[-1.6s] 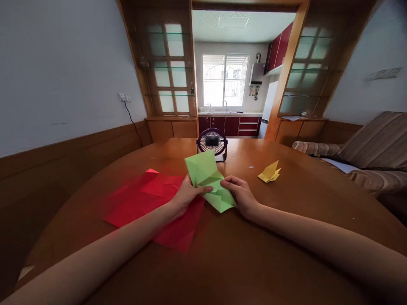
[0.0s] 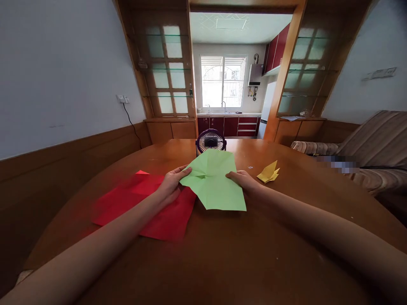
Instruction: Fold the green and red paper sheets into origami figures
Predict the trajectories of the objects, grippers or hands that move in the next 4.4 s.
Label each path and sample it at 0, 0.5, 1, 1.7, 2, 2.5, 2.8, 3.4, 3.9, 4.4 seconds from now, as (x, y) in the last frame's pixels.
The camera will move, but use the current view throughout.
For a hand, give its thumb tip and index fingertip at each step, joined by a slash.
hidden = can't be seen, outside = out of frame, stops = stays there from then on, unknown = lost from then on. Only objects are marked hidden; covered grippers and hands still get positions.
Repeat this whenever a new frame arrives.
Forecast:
green paper sheet: (216, 180) (215, 188) (215, 189) (213, 186) (217, 193) (219, 184) (195, 182) (177, 201) (177, 194) (177, 194)
yellow origami paper: (268, 173) (268, 173) (268, 173) (268, 173) (268, 173) (268, 173) (268, 173) (268, 173) (268, 175) (212, 179)
left hand: (194, 170)/(192, 167) (201, 176)/(198, 172) (194, 170)/(196, 172) (182, 170)/(179, 164) (200, 195)/(201, 197) (194, 198)/(201, 195) (163, 190)/(171, 195) (194, 187)/(190, 178) (193, 186)/(194, 181) (204, 180)/(204, 170)
right hand: (226, 176)/(226, 178) (223, 178)/(222, 183) (224, 178)/(224, 182) (227, 182)/(225, 185) (229, 189)/(233, 192) (231, 182)/(233, 186) (214, 182)/(216, 188) (197, 201)/(212, 199) (269, 171)/(268, 166) (216, 175)/(218, 174)

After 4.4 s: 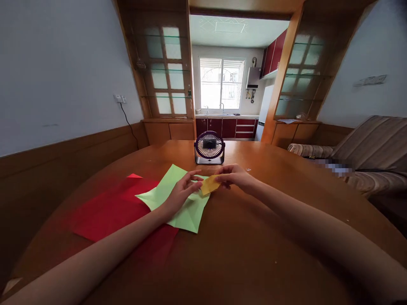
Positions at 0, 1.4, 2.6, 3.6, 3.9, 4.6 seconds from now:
yellow origami paper: (211, 184) (202, 191) (204, 187) (203, 186) (201, 186) (199, 186)
left hand: (202, 184)/(202, 174) (198, 187)/(196, 181) (196, 191)/(199, 182) (200, 185)/(193, 182) (197, 182)/(189, 180) (195, 178)/(196, 182)
right hand: (215, 179)/(216, 178) (211, 192)/(213, 190) (216, 182)/(215, 180) (212, 187)/(211, 180) (210, 187)/(211, 184) (207, 197)/(213, 197)

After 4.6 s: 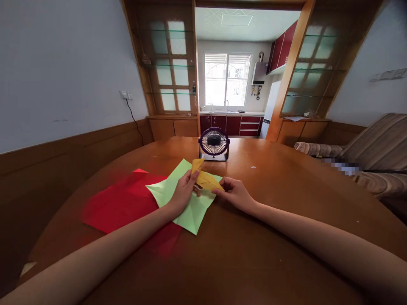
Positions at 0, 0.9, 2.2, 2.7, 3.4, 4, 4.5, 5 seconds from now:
yellow origami paper: (206, 179) (213, 174) (212, 166) (217, 170) (220, 170) (207, 168) (217, 169) (220, 174)
left hand: (201, 172)/(202, 176) (216, 171)/(212, 162) (214, 171)/(219, 170) (214, 175)/(221, 174) (217, 173)/(209, 186) (207, 160)/(206, 168) (218, 166)/(219, 169) (221, 171)/(219, 172)
right hand: (212, 191)/(218, 191) (223, 180)/(217, 178) (226, 176)/(224, 169) (230, 172)/(230, 170) (229, 171)/(231, 165) (224, 185)/(221, 185) (221, 187)/(219, 182) (224, 177)/(227, 177)

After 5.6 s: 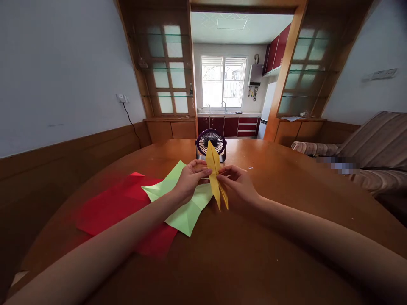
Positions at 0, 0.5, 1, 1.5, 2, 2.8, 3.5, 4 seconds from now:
yellow origami paper: (215, 174) (216, 174) (214, 177) (212, 176) (213, 176) (211, 187) (216, 178) (217, 178)
left hand: (215, 171)/(205, 165) (214, 174)/(210, 166) (211, 175)/(208, 165) (212, 175)/(209, 165) (214, 172)/(208, 167) (210, 185)/(212, 178) (212, 184)/(203, 163) (217, 184)/(213, 166)
right hand: (218, 177)/(220, 175) (218, 176)/(219, 176) (216, 178)/(218, 177) (216, 184)/(215, 175) (218, 182)/(220, 173) (215, 184)/(217, 190) (221, 173)/(220, 180) (221, 172)/(219, 174)

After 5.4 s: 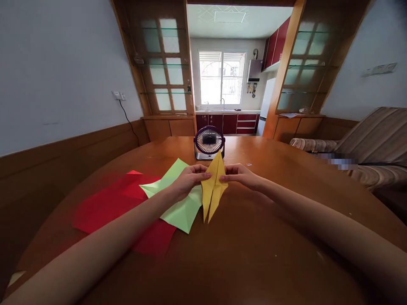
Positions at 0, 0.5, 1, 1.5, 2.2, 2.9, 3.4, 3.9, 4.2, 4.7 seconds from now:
yellow origami paper: (214, 182) (215, 180) (214, 178) (215, 183) (215, 179) (212, 175) (213, 178) (208, 172) (210, 166) (213, 168)
left hand: (215, 175)/(210, 173) (214, 182)/(207, 170) (212, 178)/(207, 166) (209, 174)/(214, 179) (217, 179)/(213, 174) (215, 166)/(212, 163) (214, 166)/(214, 171) (206, 163)/(195, 150) (209, 172)/(206, 150) (205, 164)/(206, 170)
right hand: (220, 180)/(219, 178) (221, 173)/(223, 165) (221, 176)/(223, 168) (224, 181)/(223, 178) (221, 180)/(219, 168) (220, 168)/(222, 175) (217, 175)/(222, 180) (214, 186)/(214, 191) (217, 184)/(218, 187) (222, 162)/(227, 178)

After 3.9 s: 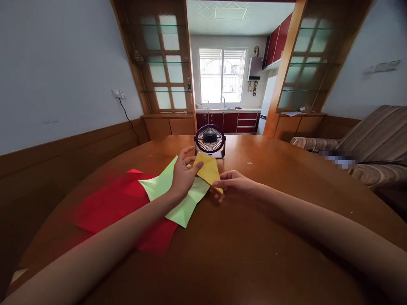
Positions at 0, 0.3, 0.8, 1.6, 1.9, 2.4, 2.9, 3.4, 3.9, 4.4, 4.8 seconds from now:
yellow origami paper: (209, 170) (210, 165) (214, 167) (213, 175) (222, 171) (224, 182) (223, 187) (227, 143) (175, 183) (170, 196) (175, 197)
left hand: (206, 161)/(195, 149) (210, 171)/(206, 149) (206, 163)/(207, 169) (205, 157)/(204, 164) (211, 160)/(209, 166) (214, 185)/(231, 172) (206, 204)/(206, 198) (196, 144)/(192, 146) (157, 172)/(152, 171) (193, 187)/(194, 177) (184, 180)/(179, 171)
right hand: (214, 185)/(215, 189) (218, 183)/(219, 186) (222, 161)/(227, 177) (225, 174)/(222, 174) (229, 168)/(230, 176) (228, 175)/(233, 182) (232, 183)/(224, 173) (255, 144)/(246, 157) (201, 174)/(204, 176) (197, 180)/(199, 171) (188, 198)/(196, 179)

